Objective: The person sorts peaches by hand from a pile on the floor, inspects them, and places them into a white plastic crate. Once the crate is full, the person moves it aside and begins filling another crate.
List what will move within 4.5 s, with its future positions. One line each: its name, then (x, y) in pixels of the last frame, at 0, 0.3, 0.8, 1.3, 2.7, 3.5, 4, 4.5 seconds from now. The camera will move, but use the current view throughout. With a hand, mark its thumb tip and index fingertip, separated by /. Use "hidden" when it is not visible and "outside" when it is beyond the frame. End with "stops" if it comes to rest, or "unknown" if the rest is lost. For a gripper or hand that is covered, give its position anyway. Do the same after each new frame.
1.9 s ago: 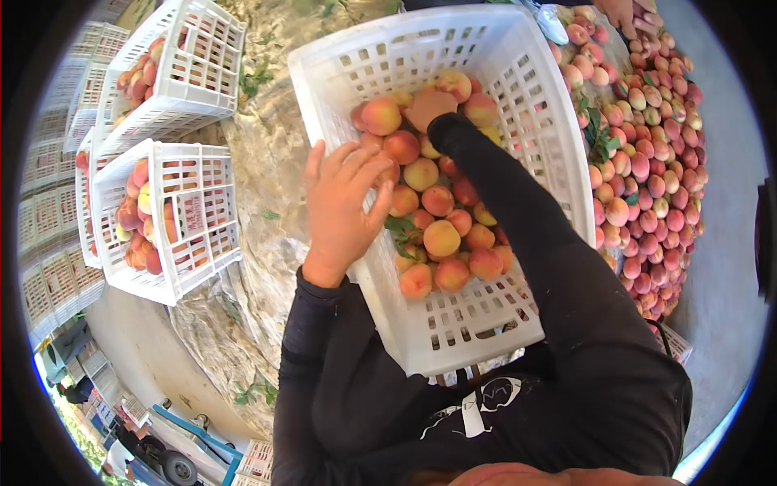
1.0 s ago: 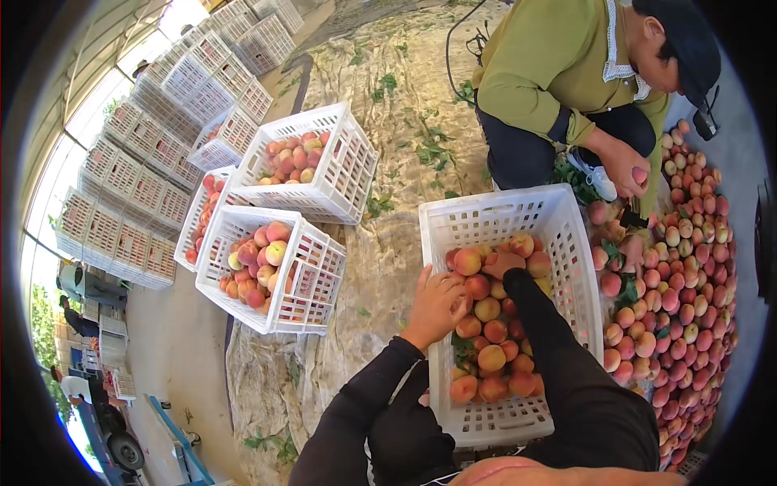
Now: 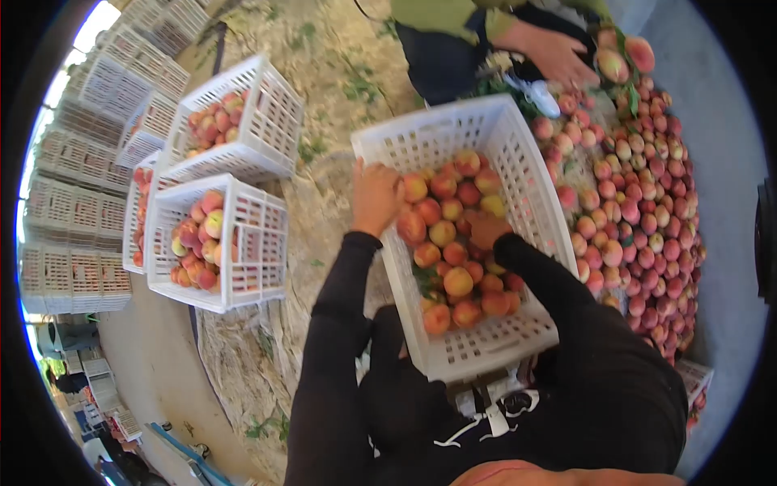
yellow and pink peach: (466, 163) (466, 163) (466, 173) (434, 170) stops
right hand: (472, 235)/(469, 219) (473, 206)/(474, 192) (461, 176)/(462, 158) (455, 176)/(449, 160) (439, 183)/(447, 168) (440, 190)/(442, 184) (424, 239)/(417, 217) (421, 217)/(433, 202)

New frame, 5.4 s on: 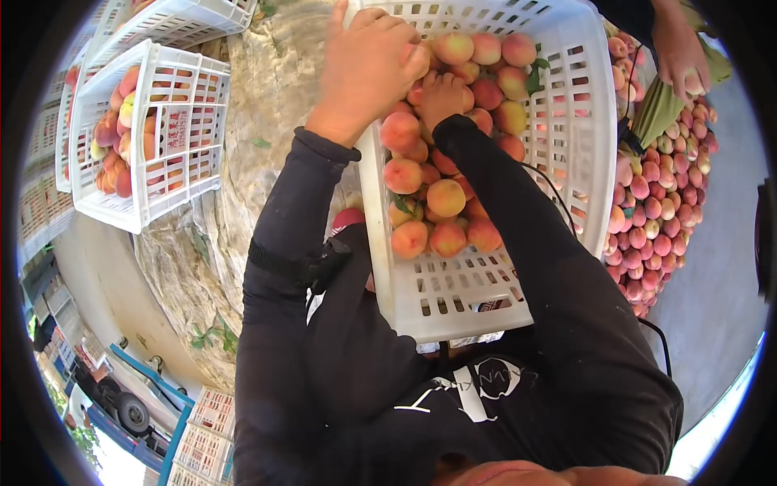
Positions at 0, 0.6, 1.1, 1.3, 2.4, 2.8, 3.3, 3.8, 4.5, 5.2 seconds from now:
left hand: (427, 47)/(414, 43) (419, 85)/(415, 74) (409, 313)/(418, 300) (399, 319)/(409, 312) (314, 320)/(315, 306) outside (430, 255)/(444, 219) (460, 260)/(454, 231) (468, 265)/(472, 229) (466, 265)/(484, 231)
right hand: (419, 104)/(434, 83) (425, 98)/(440, 76) (663, 298)/(670, 251) (667, 363)/(679, 333) (613, 343)/(622, 324) (581, 308)/(582, 266) (447, 205)/(450, 194) (466, 235)/(466, 217) (464, 237)/(459, 218) (506, 200)/(509, 181)

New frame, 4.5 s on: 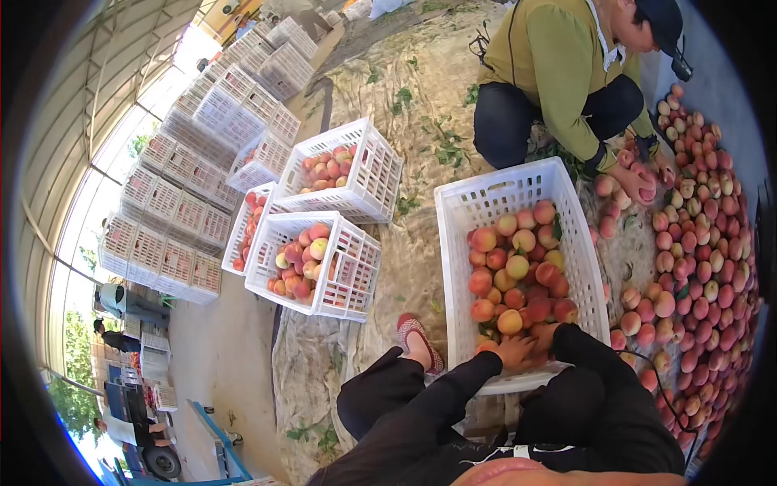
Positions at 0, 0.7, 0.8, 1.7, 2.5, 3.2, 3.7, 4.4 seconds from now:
yellow-orange peach: (510, 322) (510, 322) (510, 322) (510, 322) (527, 330) (524, 326) (523, 328) hidden
dark red peach: (538, 309) (538, 309) (538, 309) (536, 310) (547, 330) stops
left hand: (529, 366)/(532, 342) (527, 366)/(541, 341) (526, 364)/(539, 342) (535, 357)/(544, 349) (530, 338)/(529, 317) (540, 353)/(545, 320) (538, 351)/(545, 323) (548, 349)/(546, 321)
right hand: (533, 354)/(530, 344) (555, 316)/(556, 303) (555, 326)/(559, 316) (537, 320)/(531, 302) (542, 326)/(543, 320) (542, 279)/(533, 265) (553, 299)/(551, 291) (510, 275)/(508, 254)

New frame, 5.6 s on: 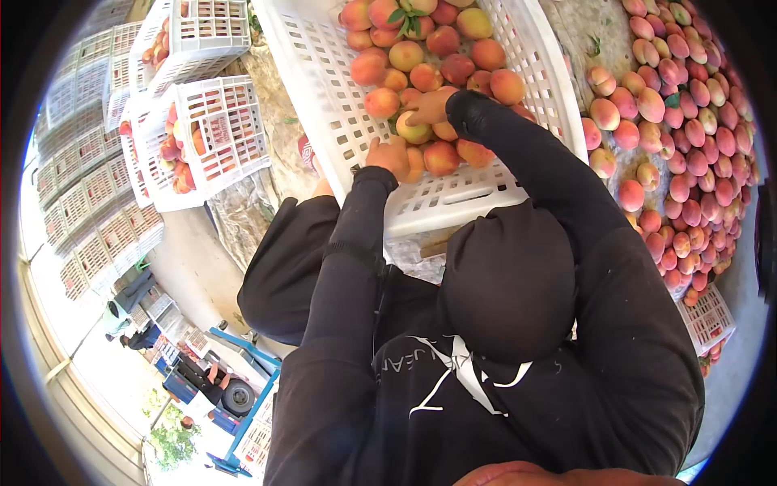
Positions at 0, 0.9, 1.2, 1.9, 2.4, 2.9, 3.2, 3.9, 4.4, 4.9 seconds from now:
left hand: (403, 160)/(399, 152) (399, 119)/(396, 109) (418, 129)/(403, 110) (424, 128)/(388, 102) (430, 130)/(421, 82) (440, 128)/(444, 78) (440, 117)/(447, 82) (443, 107)/(448, 83) (460, 110)/(457, 64) (466, 102)/(467, 65)
right hand: (408, 127)/(403, 115) (414, 139)/(404, 121) (421, 137)/(415, 123) (388, 93)/(385, 72) (441, 65)/(443, 61) (455, 76)/(446, 74) (427, 27)/outside (455, 45)/(460, 29) (484, 65)/(465, 45) (437, 23)/(433, 17)

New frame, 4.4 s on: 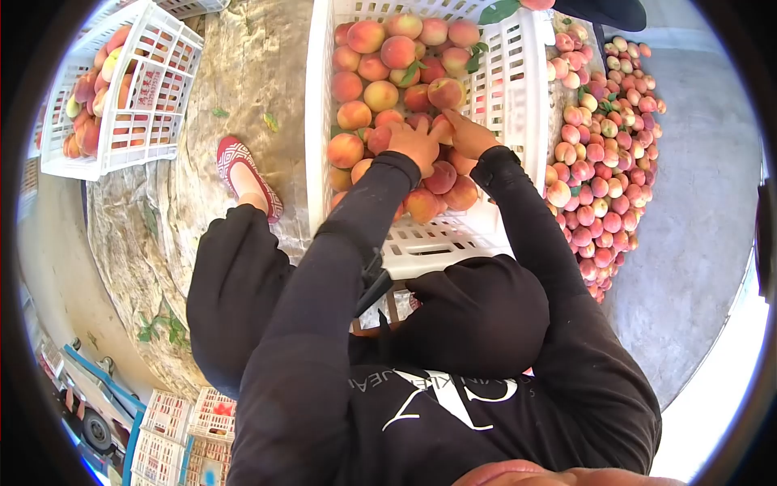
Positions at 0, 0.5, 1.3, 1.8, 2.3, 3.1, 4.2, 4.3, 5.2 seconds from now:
left hand: (426, 168)/(440, 127) (431, 162)/(444, 130) (426, 161)/(446, 123) (433, 162)/(443, 133) (423, 134)/(419, 136) (390, 68)/(405, 47) (412, 127)/(425, 98) (410, 126)/(425, 99) (408, 130)/(410, 112)
right hand: (453, 134)/(442, 110) (435, 83)/(431, 75) (458, 100)/(463, 89) (418, 76)/(421, 54) (405, 119)/(396, 103) (411, 113)/(404, 100) (425, 65)/(428, 43) (399, 47)/(397, 21) (351, 107)/(340, 93)

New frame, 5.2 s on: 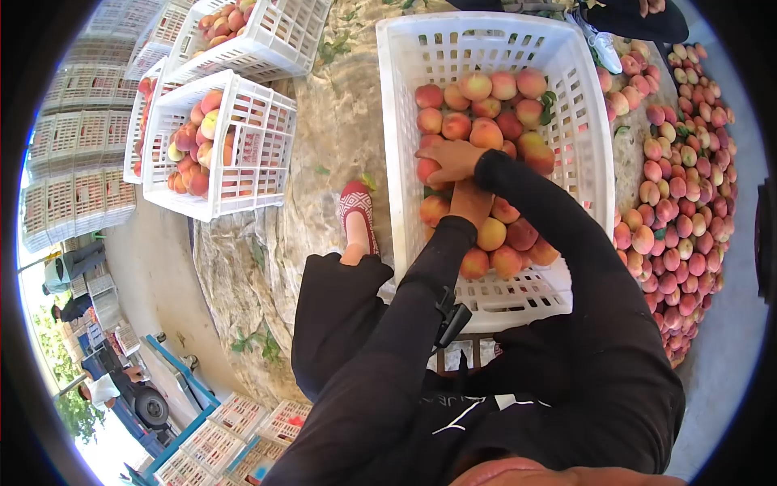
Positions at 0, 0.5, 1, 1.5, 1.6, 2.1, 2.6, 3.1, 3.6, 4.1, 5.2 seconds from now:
left hand: (490, 189)/(491, 171) (488, 208)/(487, 167) (485, 207)/(482, 182) (471, 168)/(460, 146) (471, 171)/(461, 150) (470, 171)/(460, 150) (477, 155)/(465, 118) (488, 158)/(473, 120) (496, 165)/(474, 119) (496, 164)/(473, 120) (503, 170)/(490, 127)
right hand: (434, 174)/(424, 159) (455, 143)/(447, 130) (429, 150)/(424, 136) (441, 146)/(442, 142) (461, 102)/(459, 96) (460, 108)/(460, 90) (467, 128)/(459, 119) (483, 148)/(482, 145) (522, 95)/(525, 78) (490, 142)/(499, 118) (519, 116)/(523, 109)

